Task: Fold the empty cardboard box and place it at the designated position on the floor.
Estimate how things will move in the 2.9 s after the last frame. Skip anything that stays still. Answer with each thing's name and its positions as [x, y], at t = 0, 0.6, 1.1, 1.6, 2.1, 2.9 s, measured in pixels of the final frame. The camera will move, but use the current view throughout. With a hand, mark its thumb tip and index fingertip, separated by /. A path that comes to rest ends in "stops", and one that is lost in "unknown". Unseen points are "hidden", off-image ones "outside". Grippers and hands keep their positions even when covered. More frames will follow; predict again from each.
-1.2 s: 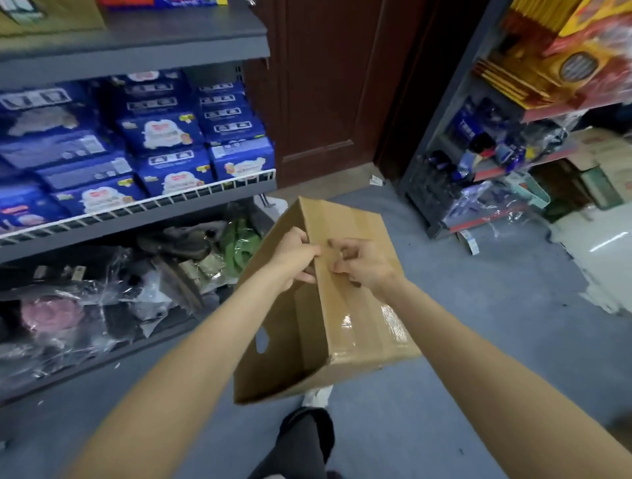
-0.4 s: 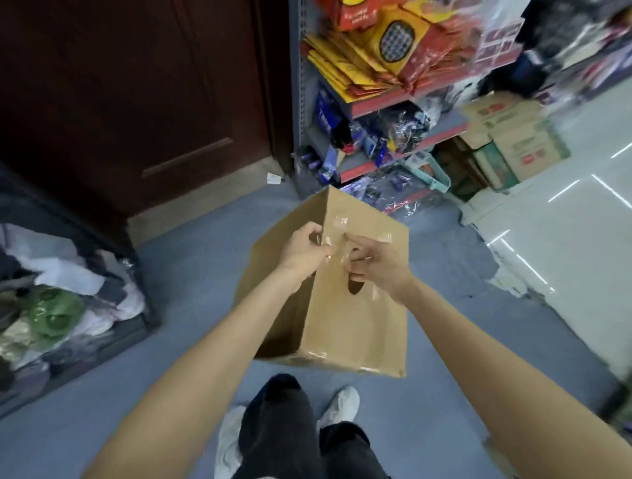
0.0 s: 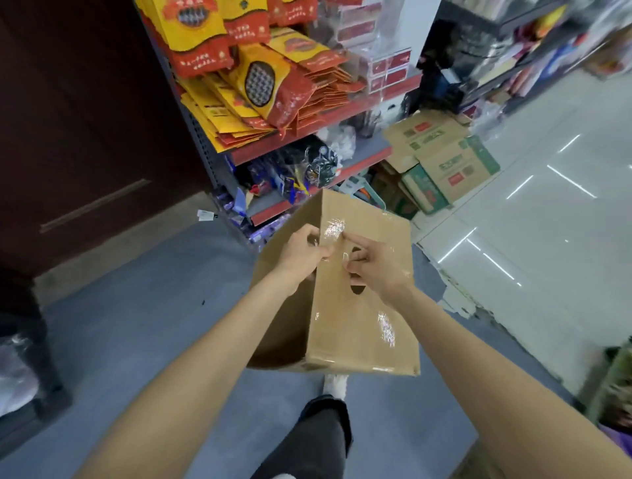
open brown cardboard box: [334, 284] [483, 189] [554, 142] [548, 101] [508, 98] [471, 107]
left hand: [333, 246]/[327, 238] [506, 159]/[502, 151] [573, 135]/[554, 122] [556, 107]/[546, 97] [524, 117]/[514, 114] [489, 141]/[482, 139]
right hand: [348, 268]/[342, 235] [497, 186]/[516, 131] [571, 138]/[568, 116] [561, 109]/[558, 95] [537, 107]/[524, 110] [507, 132]/[494, 132]

